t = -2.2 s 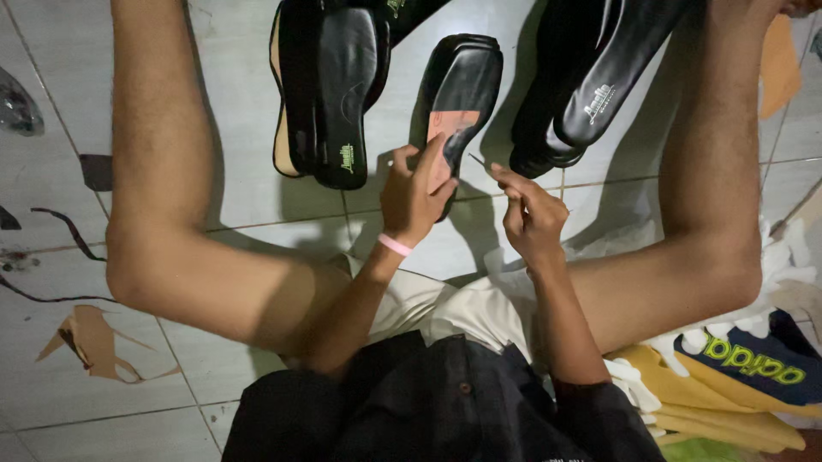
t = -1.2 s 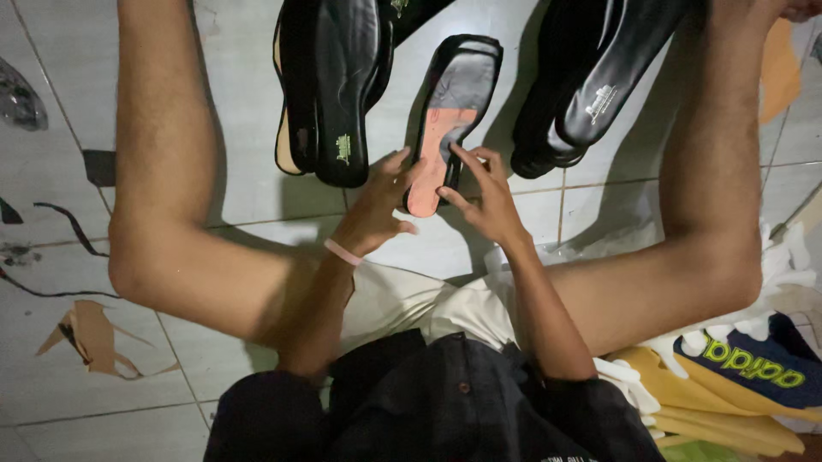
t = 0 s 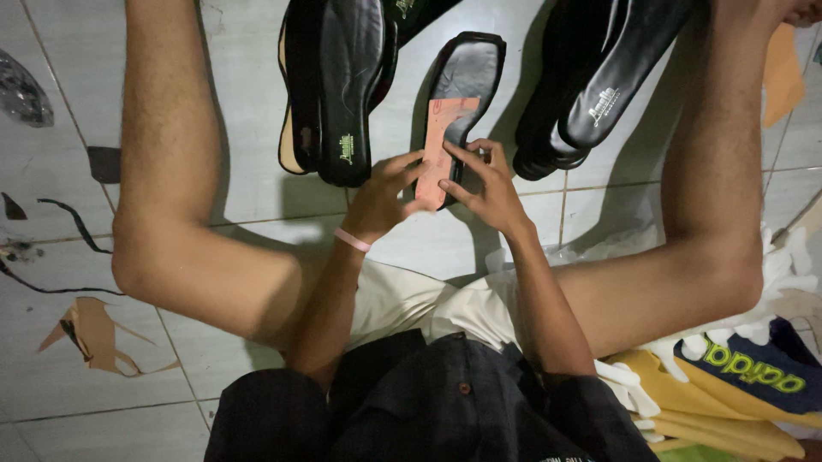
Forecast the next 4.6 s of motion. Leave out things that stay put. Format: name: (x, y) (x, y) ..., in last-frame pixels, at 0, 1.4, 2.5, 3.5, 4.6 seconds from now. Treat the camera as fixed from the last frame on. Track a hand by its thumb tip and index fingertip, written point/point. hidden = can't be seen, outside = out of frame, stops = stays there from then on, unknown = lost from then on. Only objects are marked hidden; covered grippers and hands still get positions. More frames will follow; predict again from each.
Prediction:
orange paper template: (439, 145) (448, 129) (438, 141) (447, 142) (446, 140)
black leather insole: (455, 119) (461, 114) (349, 85) stops
left hand: (430, 210)/(429, 164) (460, 165)/(443, 121) (449, 172)/(435, 134) (437, 211)/(442, 150) (440, 216)/(442, 144)
right hand: (443, 188)/(449, 147) (520, 172)/(513, 166) (460, 174)/(468, 143) (444, 207)/(461, 146) (449, 207)/(462, 147)

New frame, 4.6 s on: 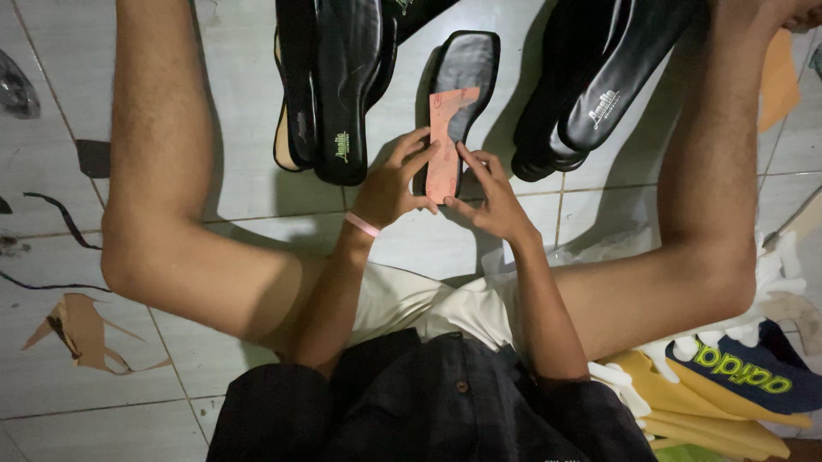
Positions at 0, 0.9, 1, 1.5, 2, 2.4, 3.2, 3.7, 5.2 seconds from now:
orange paper template: (443, 139) (443, 138) (445, 139) (442, 123) (435, 122) (367, 88) (440, 138) stops
thin marking tool: hidden (484, 151) (489, 114) (485, 134) (482, 154) (484, 153) hidden hidden (488, 117)
black leather insole: (457, 115) (457, 115) (457, 115) (457, 115) (453, 110) (345, 63) (342, 72) stops
left hand: (436, 215)/(439, 143) (435, 178)/(446, 98) (431, 184)/(447, 100) (434, 178)/(449, 96) (442, 156)/(428, 117) (389, 127)/(383, 109) (423, 203)/(428, 147) (434, 181)/(435, 134) (439, 165)/(442, 98)
right hand: (445, 206)/(459, 146) (501, 148)/(490, 147) (502, 141)/(496, 129) (466, 168)/(456, 145) (510, 169)/(504, 163) (511, 168)/(502, 166) (436, 204)/(453, 144) (435, 201)/(453, 143) (501, 132)/(499, 121)

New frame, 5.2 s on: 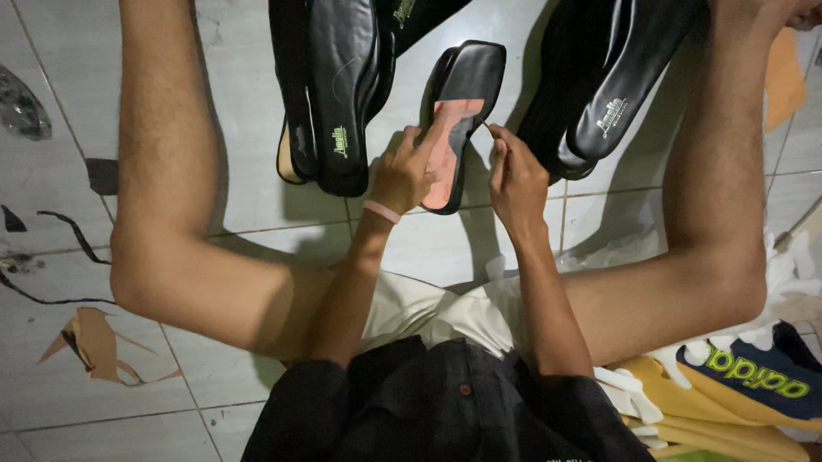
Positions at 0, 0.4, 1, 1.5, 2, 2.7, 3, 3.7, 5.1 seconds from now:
orange paper template: (443, 148) (440, 149) (442, 148) (441, 149) (442, 135) (323, 91) (446, 132) (442, 149) (442, 149)
thin marking tool: (487, 126) (481, 136) (474, 150) (478, 122) (483, 156) (481, 153) (469, 162) hidden (484, 159)
black leather insole: (460, 124) (455, 125) (454, 124) (454, 124) (455, 122) (344, 61) (336, 86) stops
left hand: (440, 173)/(441, 108) (438, 181)/(424, 111) (429, 167)/(453, 114) (429, 170)/(451, 113) (458, 173)/(441, 122) (359, 124)/(335, 97) (469, 170)/(438, 118) (432, 215)/(433, 155) (436, 188)/(451, 112)
right hand: (500, 140)/(498, 129) (464, 145)/(480, 113) (497, 147)/(486, 143) (485, 137)/(481, 122) (510, 176)/(501, 167) (509, 166)/(500, 160) (485, 166)/(479, 160) (444, 202)/(452, 150) (501, 149)/(492, 145)

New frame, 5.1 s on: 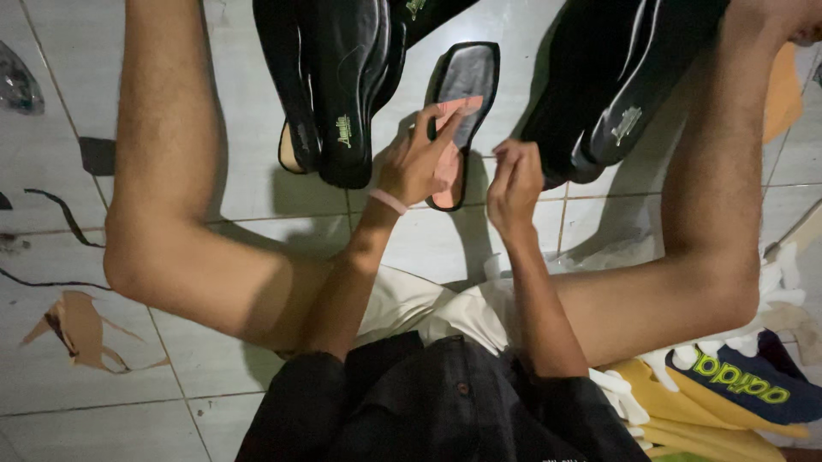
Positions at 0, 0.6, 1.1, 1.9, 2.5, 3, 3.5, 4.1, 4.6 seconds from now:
orange paper template: (447, 145) (445, 133) (431, 125) (436, 135) (447, 140) stops
black leather insole: (460, 123) (460, 123) (463, 111) (343, 77) stops
left hand: (438, 184)/(459, 108) (444, 174)/(461, 105) (441, 154)/(438, 111) (459, 156)/(442, 107) (437, 206)/(444, 159) (437, 207)/(442, 155) (439, 212)/(443, 154) (444, 198)/(441, 156) (443, 173)/(463, 104)
right hand: (507, 148)/(498, 143) (473, 182)/(463, 162) (513, 166)/(503, 157) (465, 165)/(471, 143) (448, 192)/(461, 144) (446, 195)/(459, 144) (446, 196)/(458, 145) (445, 195)/(459, 145) (501, 144)/(498, 130)

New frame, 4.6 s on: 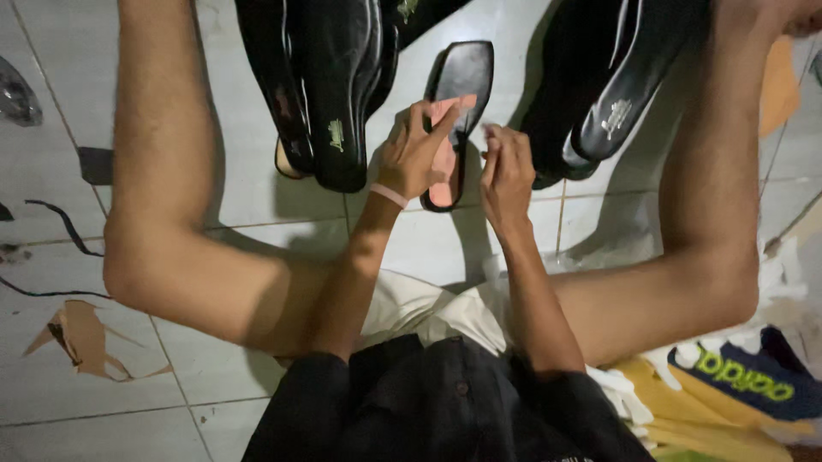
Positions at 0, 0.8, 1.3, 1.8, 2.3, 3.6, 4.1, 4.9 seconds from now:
orange paper template: (443, 144) (444, 137) (340, 87) (437, 151) (435, 151) (436, 151) (437, 150) (440, 132)
thin marking tool: hidden (481, 146) (483, 144) hidden hidden (474, 126) (475, 126) (475, 154)
black leather insole: (456, 123) (454, 121) (335, 54) (325, 85) stops
left hand: (439, 175)/(457, 106) (465, 160)/(449, 108) (365, 125)/(359, 93) (429, 204)/(422, 139) (422, 214)/(427, 162) (430, 172)/(446, 105) (431, 168)/(447, 103) (438, 167)/(432, 127)
right hand: (496, 145)/(491, 131) (508, 169)/(499, 156) (512, 164)/(502, 156) (440, 187)/(454, 146) (435, 195)/(442, 149) (485, 139)/(482, 125) (487, 135)/(483, 126) (502, 165)/(495, 159)

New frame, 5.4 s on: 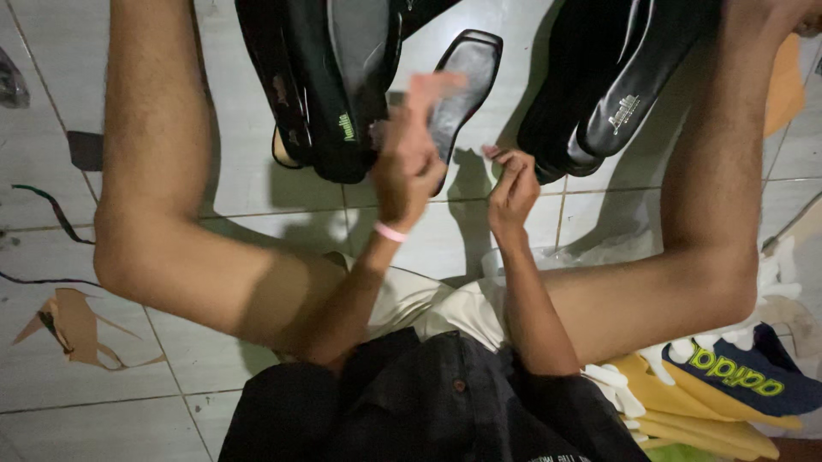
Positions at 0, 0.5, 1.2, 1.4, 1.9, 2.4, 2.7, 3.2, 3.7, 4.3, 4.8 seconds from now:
orange paper template: (421, 105) (436, 138) (434, 137) (433, 136) (433, 136) (433, 136) (435, 137) (436, 136) (440, 124) (406, 90) (343, 61)
thin marking tool: hidden hidden hidden hidden hidden hidden hidden (480, 108) (477, 123) (473, 141) (478, 138)
black leather insole: (455, 105) (455, 105) (455, 105) (455, 105) (455, 105) (455, 105) (455, 105) (455, 105) (455, 105) (432, 82) (335, 51)
left hand: (429, 149)/(409, 101) (422, 200)/(429, 140) (418, 195)/(427, 142) (419, 196)/(429, 141) (422, 186)/(429, 140) (418, 195)/(428, 144) (421, 173)/(427, 138) (415, 159)/(447, 99) (429, 154)/(450, 97) (411, 126)/(401, 84) (370, 103)/(348, 68)
right hand: (513, 153)/(498, 153) (429, 177)/(447, 126) (427, 178)/(439, 129) (427, 178)/(438, 128) (429, 174)/(438, 128) (431, 175)/(439, 128) (431, 172)/(455, 117) (485, 134)/(483, 122) (454, 156)/(449, 132) (498, 153)/(489, 144) (502, 151)/(491, 146)

